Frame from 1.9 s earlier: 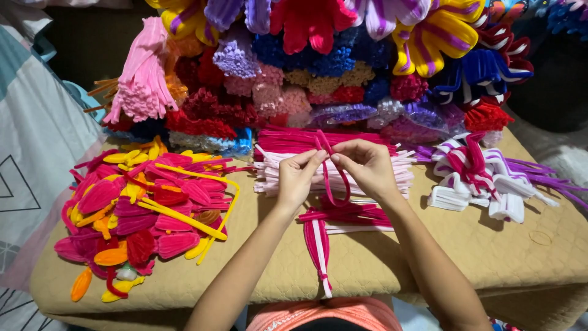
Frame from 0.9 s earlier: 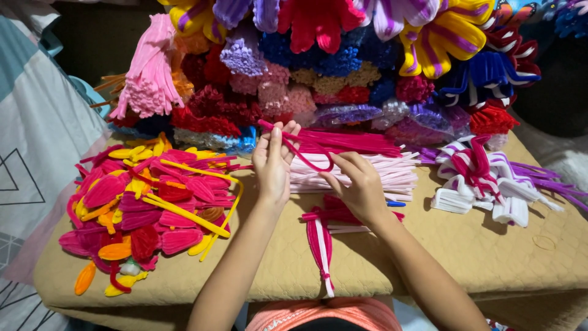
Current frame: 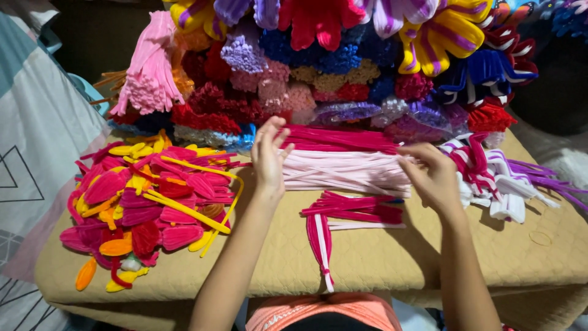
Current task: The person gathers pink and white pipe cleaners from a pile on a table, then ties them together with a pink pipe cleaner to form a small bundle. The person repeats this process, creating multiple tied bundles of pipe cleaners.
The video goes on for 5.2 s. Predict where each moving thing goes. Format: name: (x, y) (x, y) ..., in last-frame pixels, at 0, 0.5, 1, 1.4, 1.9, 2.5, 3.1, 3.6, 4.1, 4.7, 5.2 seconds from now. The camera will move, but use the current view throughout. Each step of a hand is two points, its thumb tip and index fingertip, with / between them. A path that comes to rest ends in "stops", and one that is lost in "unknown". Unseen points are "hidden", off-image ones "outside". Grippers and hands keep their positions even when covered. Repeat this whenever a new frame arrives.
dark pink pipe cleaner: hidden (335, 123) (329, 156) (288, 136) (273, 130) (299, 125) (326, 130) (351, 128) (343, 179) (337, 176) (306, 159)
left hand: (271, 127)/(276, 116) (294, 136)/(302, 128) (309, 136)/(317, 128) (263, 122)/(268, 111) (236, 115)/(241, 107) (261, 120)/(264, 107) (291, 133)/(294, 122) (287, 130)/(293, 120) (336, 153)/(340, 151) (337, 159)/(340, 156) (287, 138)/(293, 138)
right hand: (398, 163)/(397, 150) (358, 133)/(358, 130) (338, 171)/(332, 169) (345, 169)/(340, 167) (352, 167)/(349, 160) (386, 134)/(383, 126) (395, 127)/(394, 128) (416, 125)/(416, 126) (348, 152)/(360, 127) (339, 162)/(349, 143) (321, 181)/(326, 160)

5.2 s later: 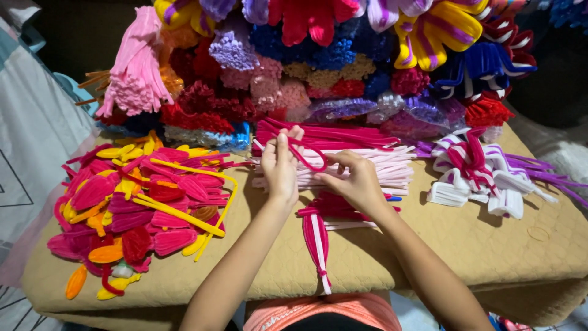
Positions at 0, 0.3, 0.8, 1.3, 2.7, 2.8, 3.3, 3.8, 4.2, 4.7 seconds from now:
dark pink pipe cleaner: (301, 155) (297, 152) (287, 144) (291, 148) hidden hidden hidden hidden hidden hidden
dark pink pipe cleaner: hidden hidden hidden hidden hidden hidden (326, 148) (309, 155) (316, 152) (256, 128)
left hand: (282, 134)/(287, 134) (274, 132)/(279, 128) (263, 128)/(267, 122) (272, 128)/(276, 123) (272, 127)/(280, 118) (273, 127)/(282, 119) (304, 131)/(307, 121) (261, 120)/(268, 113) (288, 123)/(292, 116) (222, 113)/(223, 104)
right hand: (317, 178)/(321, 156) (318, 170)/(321, 154) (319, 166)/(323, 150) (314, 168)/(319, 155) (337, 135)/(337, 133) (339, 132)/(340, 130) (334, 156)/(330, 153) (325, 167)/(325, 172) (328, 161)/(324, 164) (330, 167)/(325, 169)

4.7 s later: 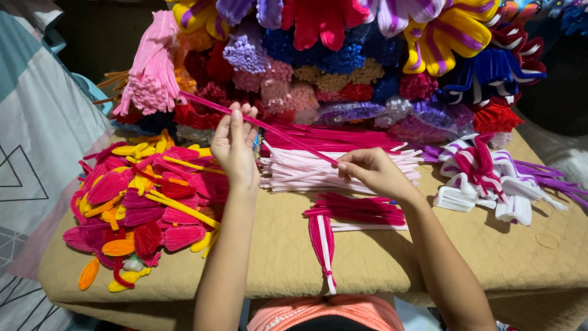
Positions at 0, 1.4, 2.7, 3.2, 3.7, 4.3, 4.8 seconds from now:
dark pink pipe cleaner: (268, 128) (250, 106) (332, 127) (345, 131) (354, 131) (336, 175) (326, 172)
left hand: (236, 113)/(237, 104) (319, 138)/(319, 135) (285, 131)/(289, 125) (298, 136)/(300, 132) (286, 126)/(287, 123) (337, 151)/(332, 149) (325, 142)/(326, 142)
right hand: (340, 169)/(335, 170) (337, 161)/(336, 160) (385, 126)/(385, 136) (409, 117)/(408, 117) (417, 117)/(417, 113) (339, 157)/(338, 149) (333, 161)/(330, 149)

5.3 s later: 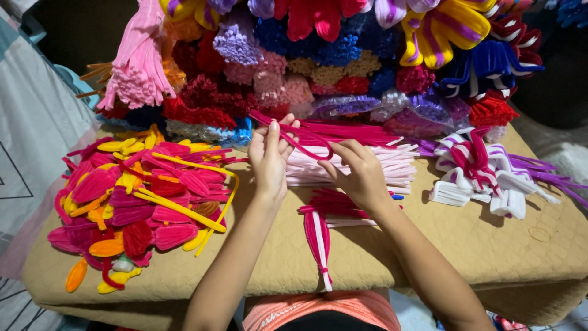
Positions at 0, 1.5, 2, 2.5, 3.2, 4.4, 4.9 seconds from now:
dark pink pipe cleaner: hidden hidden (329, 138) (323, 144) (312, 153) (306, 118) (342, 111)
left hand: (274, 122)/(275, 126) (282, 124)/(289, 117) (309, 129)/(309, 113) (297, 123)/(301, 117) (263, 111)/(262, 103) (240, 107)/(243, 94) (269, 112)/(273, 101)
right hand: (322, 160)/(327, 144) (349, 129)/(348, 126) (348, 156)/(345, 148) (344, 166)/(340, 161) (339, 183)/(338, 182) (375, 133)/(374, 129) (398, 110)/(403, 113)

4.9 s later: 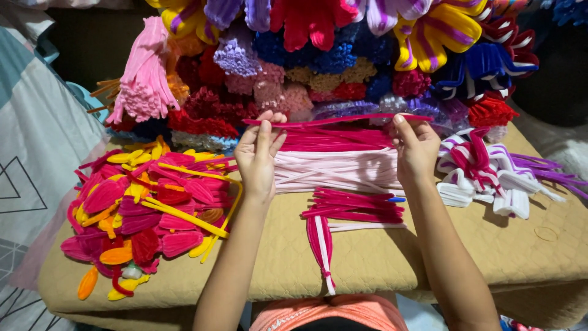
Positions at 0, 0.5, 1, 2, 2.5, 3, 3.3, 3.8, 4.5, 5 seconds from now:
dark pink pipe cleaner: (338, 120) (328, 176) (321, 172) (296, 144) (329, 162) hidden hidden hidden hidden hidden
dark pink pipe cleaner: hidden hidden hidden hidden hidden hidden hidden (332, 127) (311, 149) (269, 134)
left hand: (266, 123)/(271, 112) (324, 146)/(326, 142) (325, 146)/(330, 149) (266, 128)/(269, 121) (266, 129)/(264, 116) (272, 134)/(273, 121) (278, 135)/(283, 124) (309, 138)/(311, 126) (280, 128)/(286, 119) (233, 118)/(239, 108)
right hand: (395, 116)/(400, 119) (338, 156)/(340, 144) (328, 165)/(323, 155) (325, 164)/(327, 158) (362, 179)/(359, 173) (377, 147)/(372, 139) (338, 139)/(340, 133) (347, 148)/(343, 142) (322, 164)/(317, 163) (338, 165)/(331, 166)

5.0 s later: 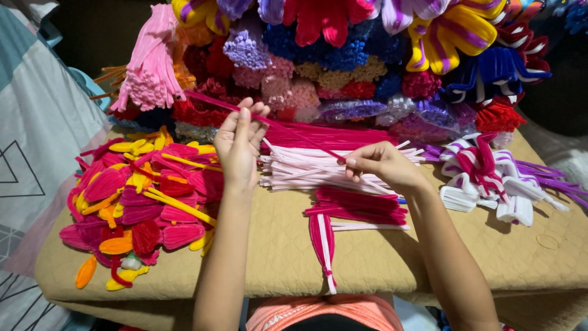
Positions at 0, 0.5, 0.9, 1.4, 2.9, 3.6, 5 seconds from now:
dark pink pipe cleaner: (280, 129) (270, 125) (268, 134) (267, 87) (289, 150) (268, 157) (346, 174)
left hand: (245, 111)/(251, 100) (232, 111)/(237, 101) (227, 110)/(231, 101) (328, 135)/(326, 123) (332, 144)/(336, 129) (334, 143)/(340, 129) (330, 146)/(335, 142)
right hand: (348, 163)/(341, 164) (351, 157)/(347, 152) (349, 184)/(350, 188) (346, 154)/(344, 153) (381, 130)/(372, 122) (364, 136)/(359, 136) (366, 136)/(367, 130)

